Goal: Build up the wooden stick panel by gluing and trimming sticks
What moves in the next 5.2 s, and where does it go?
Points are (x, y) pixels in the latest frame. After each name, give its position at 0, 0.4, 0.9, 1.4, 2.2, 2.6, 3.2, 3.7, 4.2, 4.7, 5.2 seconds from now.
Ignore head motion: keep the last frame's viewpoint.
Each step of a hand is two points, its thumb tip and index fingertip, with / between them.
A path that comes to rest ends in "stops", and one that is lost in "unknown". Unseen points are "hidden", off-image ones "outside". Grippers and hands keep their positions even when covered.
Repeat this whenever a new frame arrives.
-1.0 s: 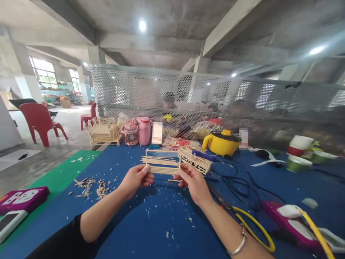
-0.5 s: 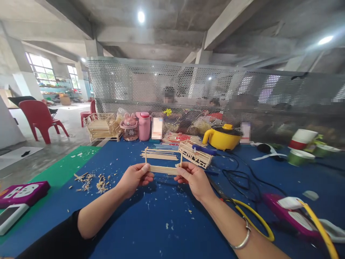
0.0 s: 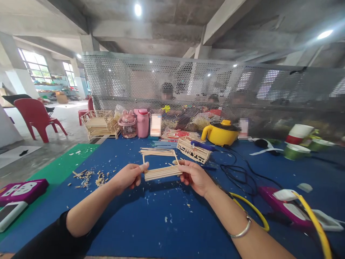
wooden stick panel with open frame: (161, 167) (155, 181) (152, 174) (151, 191) (157, 170) (161, 185) (161, 184) (161, 184) (160, 178) (167, 169) (159, 183)
left hand: (150, 162)/(144, 175) (144, 154)/(146, 163) (163, 175)/(163, 175) (143, 149)/(149, 171) (145, 154)/(146, 164) unknown
right hand: (176, 166)/(175, 165) (171, 178)/(170, 175) (167, 179)/(167, 174) (170, 181)/(168, 177) (175, 169)/(174, 168) (178, 182)/(178, 180) (174, 185)/(171, 185) (184, 172)/(182, 172) (185, 191)/(181, 180) (168, 179)/(169, 187) (206, 196)/(201, 191)

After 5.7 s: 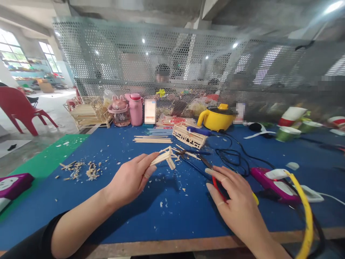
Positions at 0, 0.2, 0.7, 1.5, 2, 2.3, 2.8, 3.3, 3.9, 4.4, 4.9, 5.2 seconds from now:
wooden stick panel with open frame: (163, 157) (162, 154) (163, 157) (150, 159) (149, 168) (153, 176) stops
single wooden stick: hidden hidden hidden hidden hidden hidden hidden (150, 140) (150, 155) (158, 174) (157, 177) (157, 178)
left hand: (154, 165)/(159, 154) (151, 165)/(159, 155) (154, 171)/(161, 156) (155, 172)/(159, 158) (154, 177)/(162, 166) (154, 176)/(161, 167) (160, 186)/(168, 173) (135, 149)/(139, 142) (124, 152)/(127, 154) (130, 170)/(131, 163) (134, 174)/(133, 164) (133, 174)/(133, 165)
right hand: (209, 183)/(206, 171) (188, 178)/(190, 162) (166, 164)/(169, 163) (185, 155)/(191, 143) (192, 175)/(192, 166) (196, 178)/(194, 170) (215, 184)/(208, 179) (156, 141)/(156, 136) (170, 154)/(167, 157) (179, 170)/(177, 173) (176, 174)/(175, 177) (177, 175)/(176, 178)

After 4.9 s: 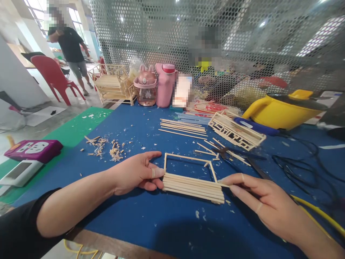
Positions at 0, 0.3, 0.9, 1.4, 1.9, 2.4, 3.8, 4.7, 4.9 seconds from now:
single wooden stick: (194, 180) (193, 180) (191, 179) (190, 178) (195, 182) (211, 186) (192, 175) (199, 171) (202, 178)
left hand: (165, 169)/(160, 154) (164, 169)/(160, 155) (164, 167)/(160, 154) (162, 165)/(158, 150) (207, 200)/(214, 178) (196, 195)/(211, 180) (196, 189)/(206, 174) (221, 181)/(220, 170) (222, 182)/(215, 190)
right hand: (226, 184)/(220, 186) (228, 186)/(222, 187) (226, 185)/(219, 189) (221, 186)/(220, 193) (224, 188)/(223, 196) (231, 193)/(223, 193) (219, 181)/(215, 188) (237, 181)/(230, 180) (239, 189)/(228, 187)

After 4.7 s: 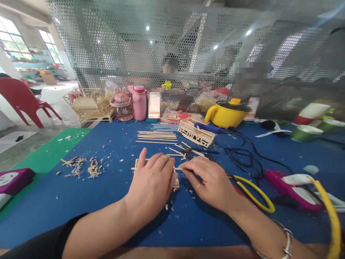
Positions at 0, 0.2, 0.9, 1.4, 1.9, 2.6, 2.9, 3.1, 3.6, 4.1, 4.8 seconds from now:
single wooden stick: (160, 169) (162, 174) (157, 164) (169, 166) (194, 171) (167, 156) (167, 161) (168, 162) (172, 164) (170, 160) (161, 170)
blue-handled cutting pliers: (197, 153) (197, 153) (198, 155) (210, 144) (209, 153) (187, 162) (186, 165) (186, 165) (187, 166) (192, 164) (196, 159)
left hand: (173, 173)/(176, 165) (175, 174)/(174, 181) (159, 166)/(161, 172) (169, 164)/(171, 178) (201, 167)/(202, 180) (174, 153)/(173, 166) (174, 157)/(171, 173) (176, 159)/(173, 176) (177, 163)/(173, 179) (179, 160)/(172, 174) (169, 179)/(168, 167)
right hand: (184, 170)/(180, 171) (183, 175)/(179, 176) (195, 162)/(198, 159) (222, 145)/(218, 154) (200, 176)/(187, 150) (195, 184)/(178, 156) (194, 186)/(176, 160) (195, 186)/(176, 161) (191, 181)/(178, 169) (196, 183)/(184, 178) (185, 157)/(191, 148)

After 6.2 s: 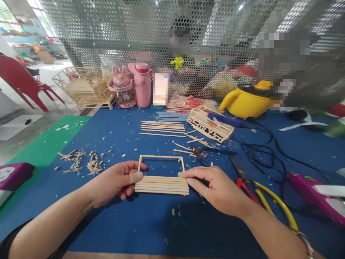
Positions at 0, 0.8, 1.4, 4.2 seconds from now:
wooden stick panel with open frame: (162, 178) (168, 168) stops
single wooden stick: (161, 178) hidden hidden (155, 211)
blue hot glue gun: (226, 120) (226, 120) (226, 120) (227, 158)
left hand: (148, 170)/(147, 170) (153, 161)/(151, 164) (148, 166)/(150, 164) (147, 187)/(158, 185)
right hand: (188, 177)/(179, 177) (199, 171)/(186, 163) (193, 171)/(183, 160) (223, 161)/(229, 163)

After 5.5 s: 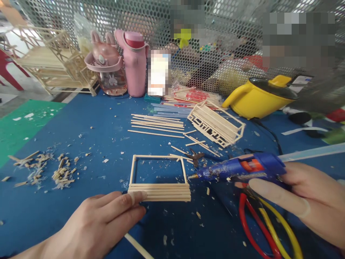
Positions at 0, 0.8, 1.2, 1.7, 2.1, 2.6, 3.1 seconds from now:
blue hot glue gun: (245, 168) (164, 163) (164, 161) (166, 162) (262, 106) (231, 120) (226, 119)
left hand: (129, 227)/(145, 211) (132, 226)/(144, 217) (130, 224)/(142, 218) (130, 224)/(142, 218) (142, 250)/(149, 216) (136, 199)/(159, 188) (156, 185)/(177, 186)
right hand: (242, 178)/(241, 182) (163, 172)/(151, 160) (159, 171)/(156, 166) (162, 169)/(159, 163) (250, 116)/(239, 134) (233, 123)/(227, 111) (228, 124)/(227, 109)

